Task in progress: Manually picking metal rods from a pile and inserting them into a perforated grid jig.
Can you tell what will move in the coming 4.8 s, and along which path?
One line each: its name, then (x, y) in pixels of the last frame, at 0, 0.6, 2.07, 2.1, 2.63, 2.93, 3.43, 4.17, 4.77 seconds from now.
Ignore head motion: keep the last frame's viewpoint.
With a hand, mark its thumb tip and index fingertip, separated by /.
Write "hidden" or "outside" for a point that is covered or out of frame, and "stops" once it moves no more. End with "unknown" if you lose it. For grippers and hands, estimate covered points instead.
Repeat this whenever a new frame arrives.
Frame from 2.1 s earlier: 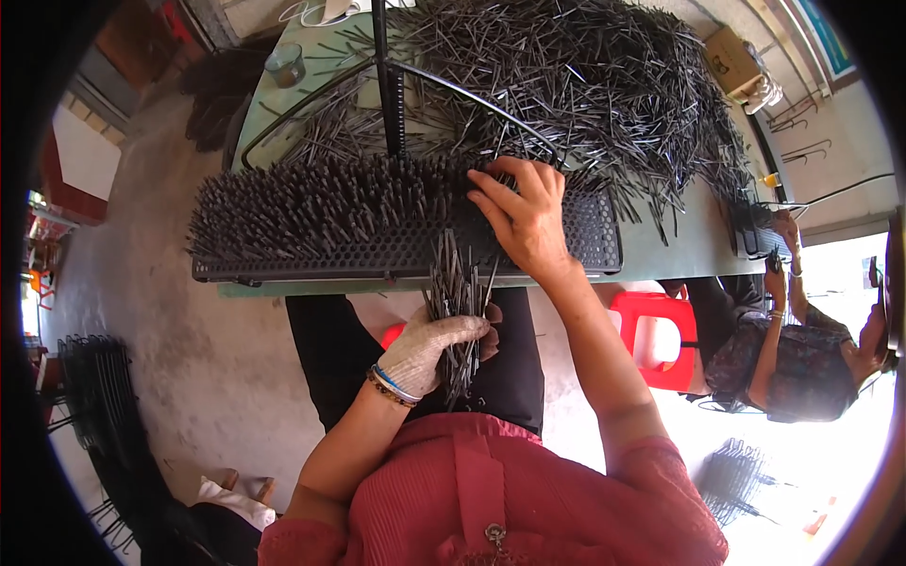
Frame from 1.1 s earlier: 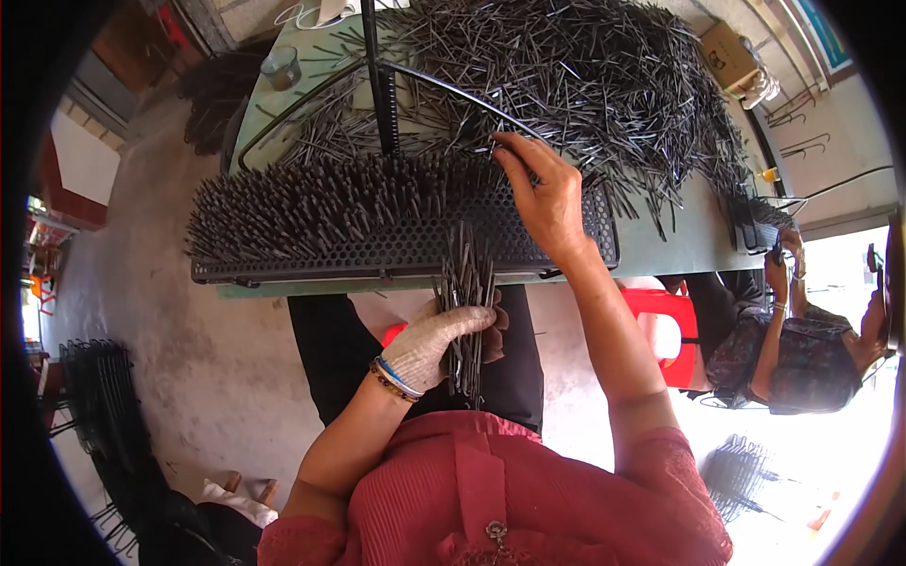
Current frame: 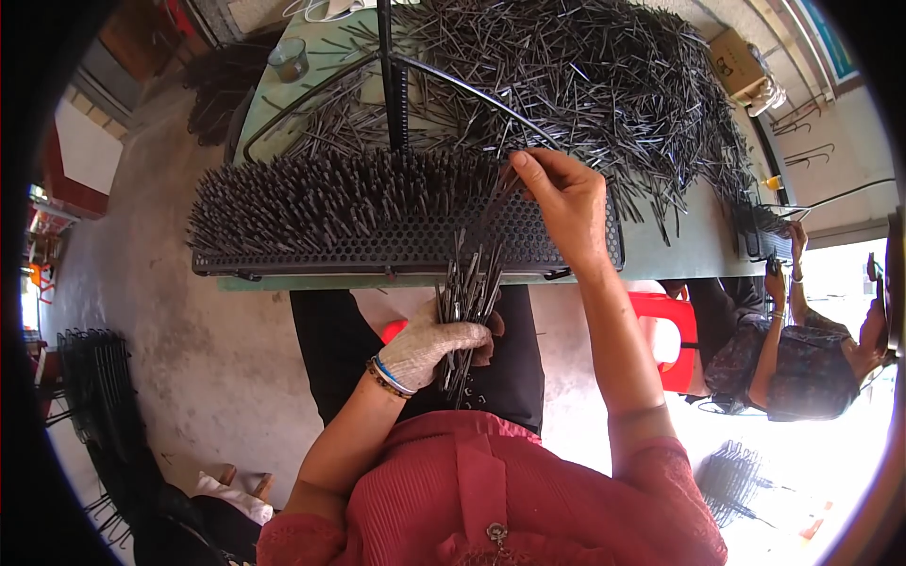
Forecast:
right hand: (516, 159)/(513, 161) (514, 165)/(518, 153) (532, 177)/(526, 166) (525, 168)/(520, 157) (493, 166)/(486, 151) (490, 169)/(480, 155) (479, 170)/(473, 153) (493, 177)/(488, 159) (475, 170)/(473, 151)

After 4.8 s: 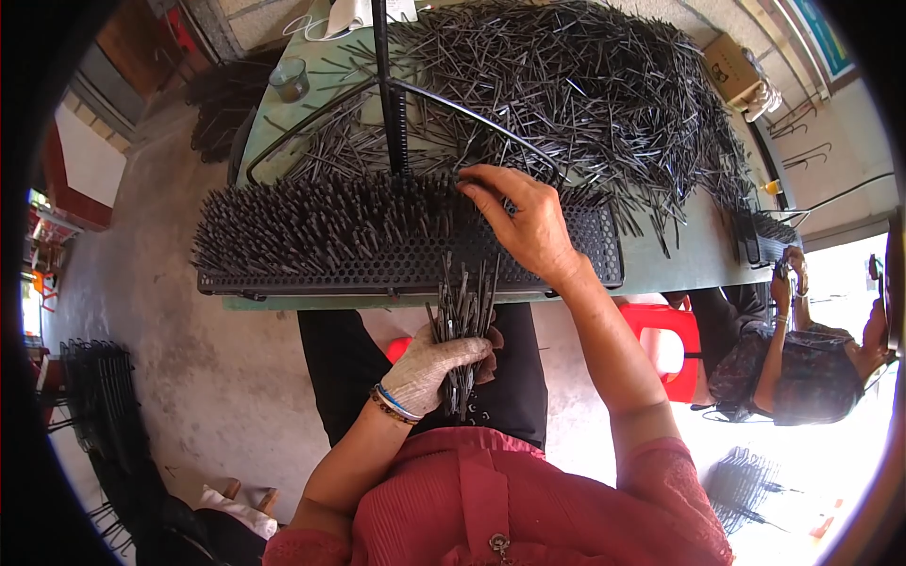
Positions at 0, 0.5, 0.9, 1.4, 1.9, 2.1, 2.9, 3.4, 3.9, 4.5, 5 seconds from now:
bundle of dark metal rods: (462, 333) (462, 330) (462, 332) (462, 330) (465, 333) (463, 337) (487, 333) (475, 325) (471, 327) (480, 338) (490, 334)
left hand: (482, 345)/(491, 320) (481, 337)/(492, 315) (481, 336)/(492, 318) (481, 337)/(492, 314) (484, 339)/(494, 319) (482, 338)/(492, 317) (501, 320)/(512, 305) (495, 324)/(501, 301) (481, 318)/(498, 316) (502, 362)/(510, 333) (509, 342)/(519, 316)
right hand: (472, 192)/(470, 173) (489, 186)/(483, 171) (495, 188)/(487, 176) (485, 203)/(479, 181) (471, 210)/(459, 184) (482, 205)/(470, 182) (509, 418)/(499, 416) (563, 292)/(578, 260) (496, 199)/(497, 176) (481, 272)/(477, 276) (562, 178)/(554, 174)

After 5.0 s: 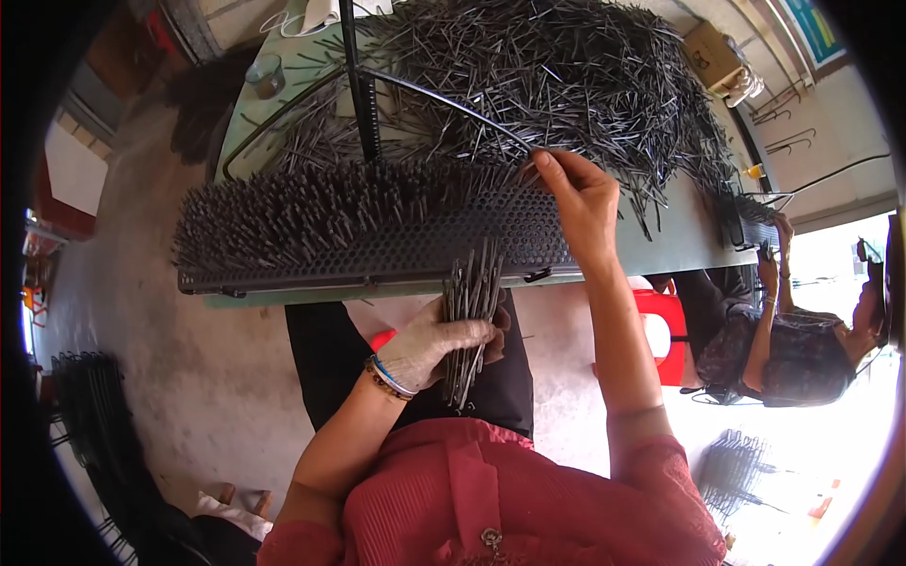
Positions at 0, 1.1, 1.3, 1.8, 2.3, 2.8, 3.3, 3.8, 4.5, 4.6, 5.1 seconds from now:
small pinch of dark metal rods: hidden hidden hidden hidden hidden hidden (500, 280) (529, 212) (534, 189) (523, 189) hidden
left hand: (488, 328)/(498, 301) (482, 318)/(493, 302) (485, 317)/(492, 302) (482, 319)/(489, 303) (483, 322)/(489, 309) (482, 331)/(489, 309) (496, 339)/(501, 313) (487, 317)/(497, 305) (486, 299)/(491, 301) (484, 300)/(491, 301) (481, 315)/(489, 312)
right hand: (536, 160)/(529, 157) (507, 178)/(505, 160) (504, 177)/(501, 160) (503, 180)/(503, 166) (504, 179)/(504, 165) (497, 183)/(503, 173) (496, 241)/(492, 240) (550, 172)/(538, 177) (549, 149)/(544, 143) (539, 152)/(538, 144) (522, 171)/(524, 155)

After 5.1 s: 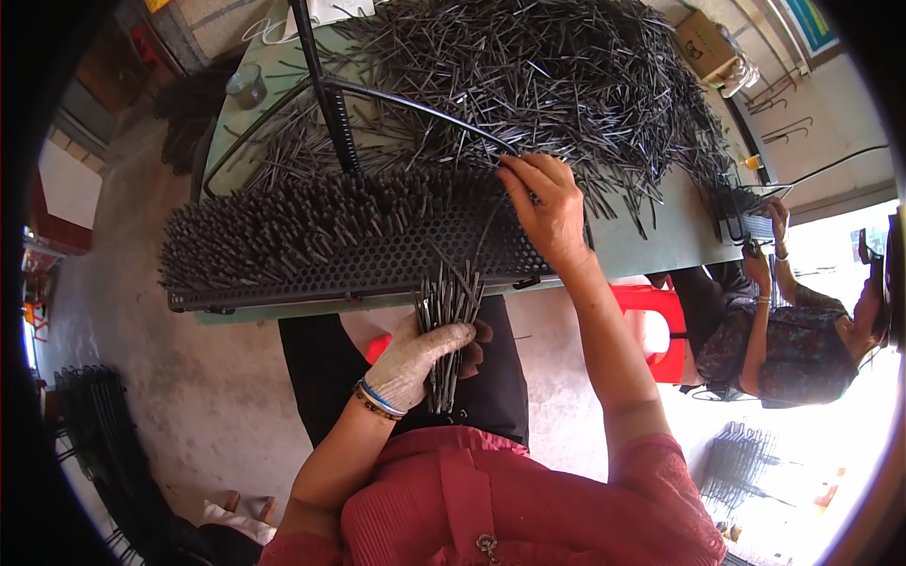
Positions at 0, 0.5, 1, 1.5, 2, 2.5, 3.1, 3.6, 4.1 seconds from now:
bundle of dark metal rods: (447, 330) (445, 330) (426, 336) (399, 353) (405, 350) (401, 352) (391, 349) (364, 354) (365, 360)
left hand: (466, 328)/(475, 323) (463, 330)/(473, 324) (439, 337)/(451, 326) (417, 359)/(429, 342) (421, 354)/(434, 346) (421, 361)/(431, 338) (411, 361)/(423, 334) (390, 368)/(398, 344) (385, 368)/(390, 327)
right hand: (506, 175)/(507, 158) (508, 169)/(509, 156) (491, 281)/(451, 258) (489, 279)/(474, 263) (512, 171)/(513, 158) (504, 180)/(505, 168) (444, 292)/(407, 277) (466, 232)/(455, 173) (450, 192)/(459, 150)

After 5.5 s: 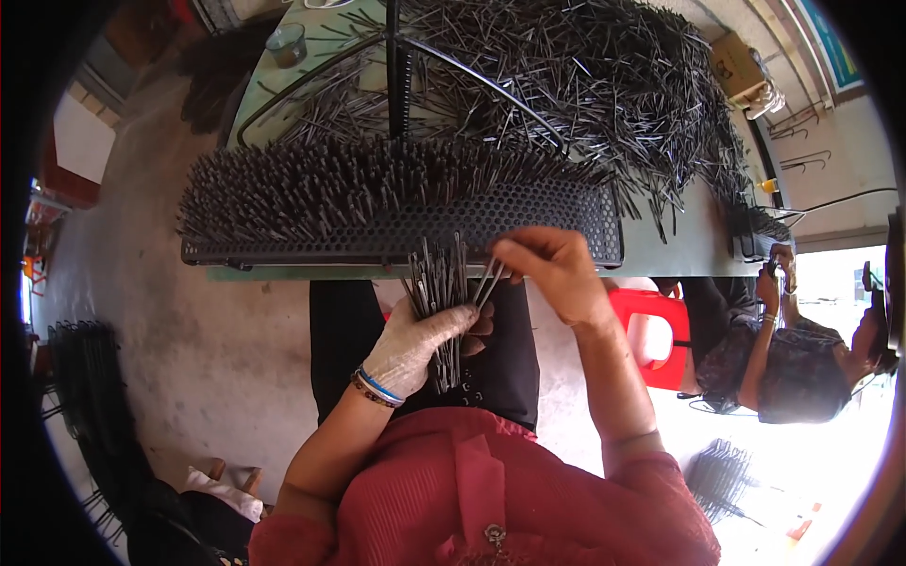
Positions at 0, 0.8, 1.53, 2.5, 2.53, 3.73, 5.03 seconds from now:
small pinch of dark metal rods: (487, 282) (524, 187) hidden hidden hidden hidden hidden
right hand: (502, 247)/(495, 246) (551, 156)/(552, 145) (537, 164)/(541, 151) (509, 161)/(509, 144) (511, 159)/(511, 144) (545, 162)/(539, 151) (518, 181)/(519, 163)

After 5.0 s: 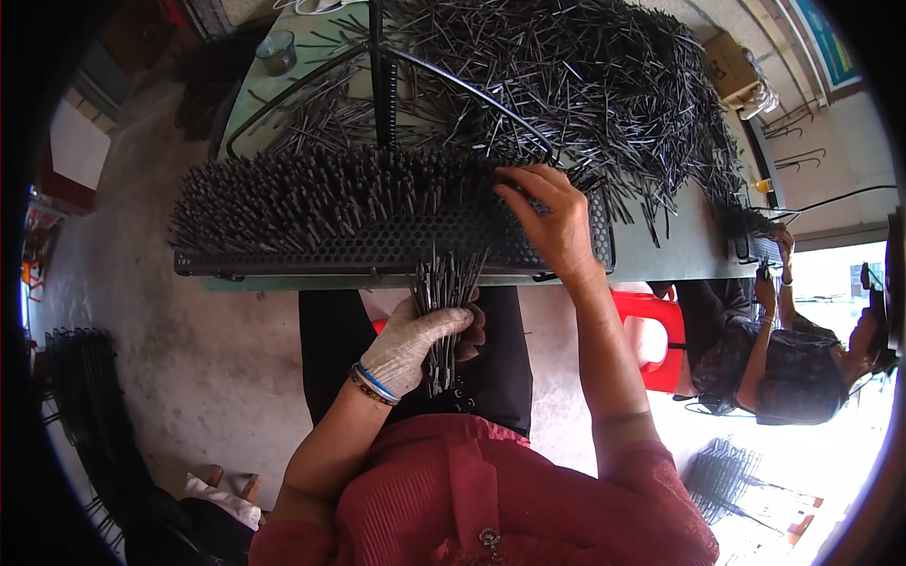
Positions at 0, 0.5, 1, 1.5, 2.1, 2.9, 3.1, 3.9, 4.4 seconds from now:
bundle of dark metal rods: (444, 314) (442, 312) (440, 312) (439, 314) (440, 317) (431, 314) (429, 315) (417, 315) (416, 317)
small pinch of dark metal rods: hidden hidden (482, 264) (492, 194) hidden hidden hidden hidden hidden
left hand: (465, 313)/(473, 298) (465, 314)/(473, 295) (463, 310)/(470, 295) (460, 309)/(466, 292) (464, 319)/(468, 300) (458, 318)/(466, 297) (455, 320)/(462, 298) (441, 313)/(446, 295) (440, 313)/(443, 292)
right hand: (506, 189)/(507, 172) (501, 198)/(507, 183) (501, 225)/(495, 222) (516, 167)/(516, 156) (484, 189)/(481, 170) (457, 253)/(459, 256) (466, 239)/(465, 239) (492, 172)/(495, 161) (456, 187)/(457, 173)

